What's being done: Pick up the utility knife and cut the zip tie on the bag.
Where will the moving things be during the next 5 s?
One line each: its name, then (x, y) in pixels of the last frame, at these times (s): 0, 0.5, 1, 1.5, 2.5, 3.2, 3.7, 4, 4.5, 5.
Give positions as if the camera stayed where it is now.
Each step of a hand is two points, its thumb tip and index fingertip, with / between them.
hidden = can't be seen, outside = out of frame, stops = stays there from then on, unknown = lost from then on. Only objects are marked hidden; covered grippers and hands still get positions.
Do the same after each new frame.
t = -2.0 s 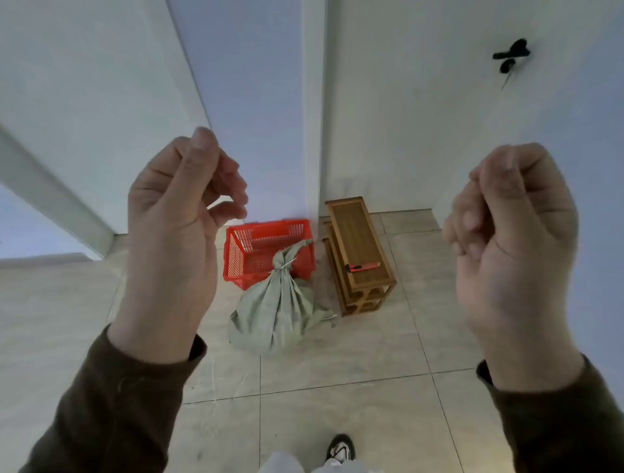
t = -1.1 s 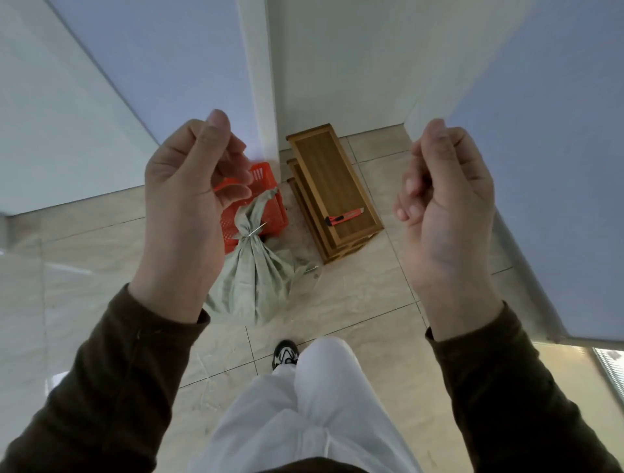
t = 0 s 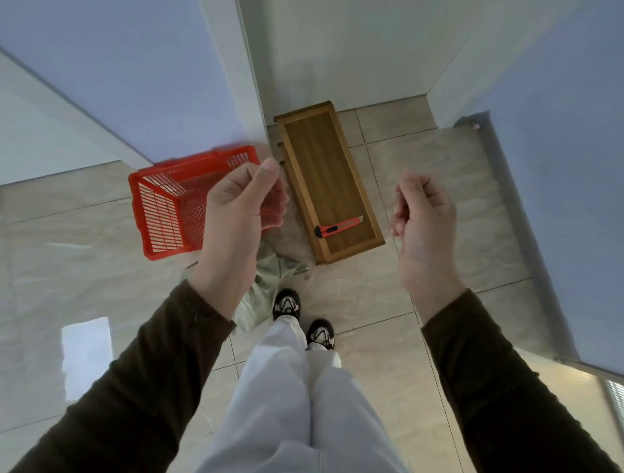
red utility knife: (338, 227) (338, 227) (344, 225) (336, 223) (265, 263) (236, 255) (218, 288) (218, 295) (219, 281) (220, 282)
green woven sack: (258, 288) (258, 288) (258, 288) (258, 288) (258, 288) (233, 292) (219, 309) (223, 313) stops
left hand: (273, 164)/(283, 190) (310, 188)/(312, 200) (330, 220)/(333, 211) (330, 229)/(336, 223) (229, 285)/(231, 276) (221, 255)/(211, 245) (205, 283)/(215, 277) (201, 290)/(216, 283) (217, 290)/(216, 283) (203, 288)/(203, 281)
right hand: (404, 175)/(395, 193) (364, 210)/(361, 214) (345, 233)/(344, 235) (336, 227)/(332, 225) (264, 256)/(259, 255) (228, 259)/(226, 258) (211, 284)/(204, 285) (209, 289)/(204, 291) (210, 280)/(204, 278) (213, 276)/(213, 284)

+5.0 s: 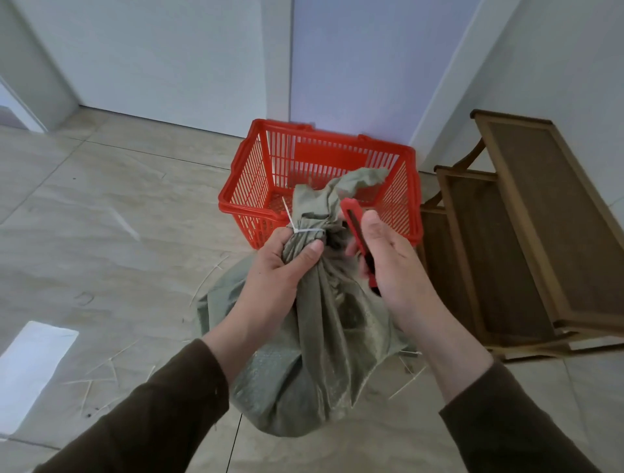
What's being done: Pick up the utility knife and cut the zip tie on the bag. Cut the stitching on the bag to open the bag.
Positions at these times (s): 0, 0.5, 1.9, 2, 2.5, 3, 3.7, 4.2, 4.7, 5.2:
red utility knife: (362, 242) (351, 255) (355, 253) (360, 252) (375, 230) (360, 244) (372, 237) (420, 202) hidden hidden
green woven sack: (312, 327) (309, 324) (307, 335) (305, 334) (295, 326) (305, 323) (301, 311) (319, 276) (346, 233) (347, 235)
white zip tie: (300, 229) (300, 229) (300, 229) (300, 229) (300, 229) (285, 228) hidden hidden hidden hidden
left hand: (319, 242)/(316, 238) (314, 235)/(317, 228) (321, 250)/(325, 256) (316, 249)/(317, 261) (283, 238)/(295, 241) (300, 216)/(327, 227) (236, 227)/(213, 209) (317, 200)/(316, 156) (357, 95)/(312, 29) unknown
right hand: (366, 214)/(342, 242) (338, 254)/(341, 246) (343, 249)/(347, 244) (346, 248)/(350, 241) (383, 231)/(388, 233) (316, 254)/(349, 230) (332, 245)/(341, 208) (356, 205)/(375, 210) unknown

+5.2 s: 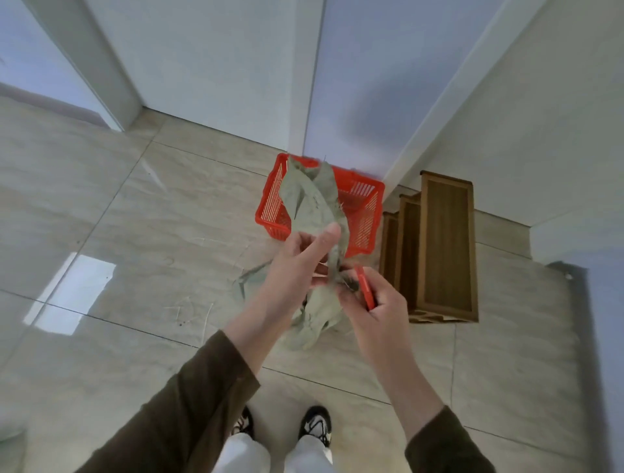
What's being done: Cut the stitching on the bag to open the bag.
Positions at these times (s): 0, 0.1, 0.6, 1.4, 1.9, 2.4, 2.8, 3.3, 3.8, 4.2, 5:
red utility knife: (366, 290) (364, 302) (385, 268) (412, 272) (394, 286) (402, 279) (403, 289) (400, 326) (399, 325) (411, 298) (391, 300)
green woven sack: (317, 268) (317, 279) (343, 276) (352, 265) (351, 265) (357, 274) (357, 271) (362, 272) (366, 278) (362, 272) (352, 267)
left hand: (339, 227)/(331, 249) (358, 245)/(332, 259) (345, 293)/(346, 282) (360, 290)/(367, 283) (358, 294)/(367, 288) (371, 301)/(371, 294) (366, 308)/(366, 304) (361, 305)/(367, 297) (361, 307)/(366, 294) (340, 290)/(347, 276) (347, 284)/(355, 282)
right hand: (335, 280)/(334, 274) (336, 296)/(333, 286) (357, 269)/(358, 270) (383, 274)/(400, 270) (367, 300)/(373, 299) (382, 281)/(384, 292) (385, 289)/(392, 297) (393, 326)/(398, 318) (388, 323)/(392, 314) (411, 299)/(415, 289) (371, 282)/(365, 283)

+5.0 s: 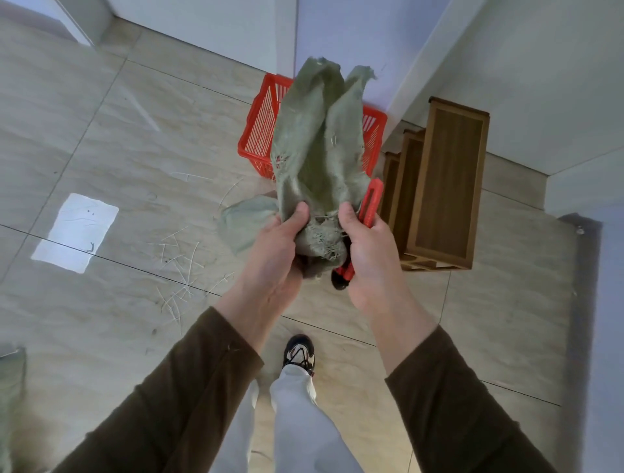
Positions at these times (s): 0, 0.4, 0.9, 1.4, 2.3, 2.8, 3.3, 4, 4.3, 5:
red utility knife: (361, 226) (366, 218) (386, 205) (357, 248) (369, 228) (406, 206) (391, 222) (329, 172) (329, 181) (366, 189)
green woven sack: (317, 185) (313, 179) (316, 192) (313, 196) (309, 193) (301, 201) (302, 200) (305, 238) (294, 238) (304, 232)
left hand: (309, 205)/(322, 205) (296, 195)/(324, 199) (331, 243)/(332, 231) (326, 241)/(323, 237) (323, 231)/(324, 244) (298, 239)/(309, 223) (274, 213)/(277, 213) (302, 249)/(289, 246) (293, 180)/(293, 189) (293, 195)/(327, 196)
right hand: (339, 204)/(333, 206) (342, 199)/(336, 198) (352, 205)/(384, 200) (346, 245)/(367, 241) (356, 230)/(375, 222) (365, 187)/(371, 197) (362, 207)/(363, 207) (297, 194)/(304, 188) (299, 183)/(296, 188) (326, 189)/(305, 188)

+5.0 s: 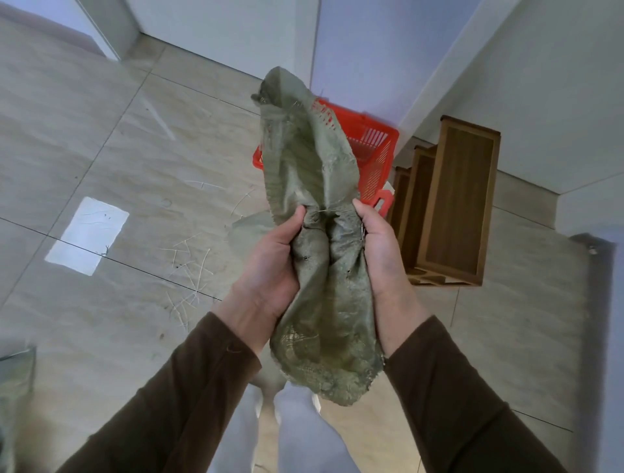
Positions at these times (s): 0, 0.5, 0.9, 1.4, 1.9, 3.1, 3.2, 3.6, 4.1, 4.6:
red utility knife: (383, 204) (379, 202) (349, 233) (350, 218) (365, 224) (406, 219) (402, 223) (401, 226) (358, 154) (368, 185)
green woven sack: (322, 244) (328, 248) (328, 252) (327, 243) (339, 255) (325, 227) (326, 232) (334, 254) (348, 268) (339, 298)
left hand: (313, 207)/(347, 210) (310, 204)/(335, 207) (316, 205)/(339, 207) (320, 207)/(328, 205) (323, 211)/(338, 216) (256, 235)/(238, 216) (250, 218)/(210, 168) (302, 190)/(308, 181) (305, 207)/(320, 184) (316, 195)/(326, 192)
right hand: (344, 203)/(323, 201) (369, 198)/(372, 195) (346, 239)/(349, 221) (353, 225)/(346, 186) (351, 226)/(359, 213) (374, 198)/(368, 192) (369, 207)/(356, 204) (355, 232)/(368, 227) (306, 179)/(355, 129) (335, 169)/(339, 174)

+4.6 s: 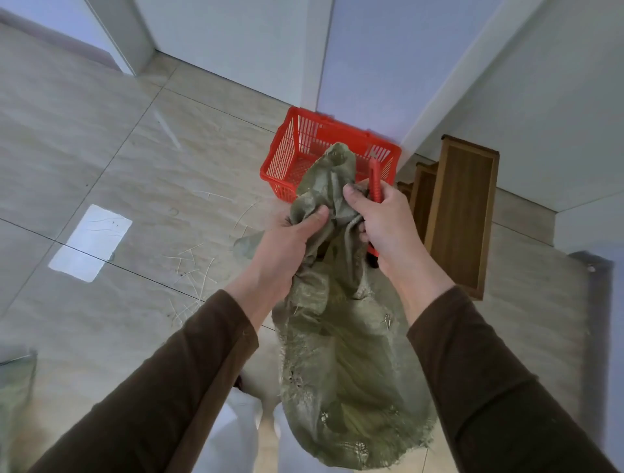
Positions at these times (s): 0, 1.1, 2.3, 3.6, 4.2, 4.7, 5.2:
red utility knife: (375, 200) (407, 207) (379, 229) (422, 221) (464, 176) (360, 162) (432, 296)
green woven sack: (346, 307) (362, 297) (370, 303) (377, 299) (370, 276) (352, 269) (320, 235)
left hand: (327, 209)/(336, 206) (324, 194)/(339, 193) (344, 210)/(353, 212) (334, 224)/(344, 216) (268, 195)/(283, 192) (345, 203)/(346, 188) (283, 153)/(280, 154)
right hand: (344, 184)/(348, 190) (405, 177)/(390, 181) (380, 231)/(379, 214) (377, 203)/(389, 205) (438, 181)/(435, 188) (331, 175)/(323, 168) (392, 283)/(458, 267)

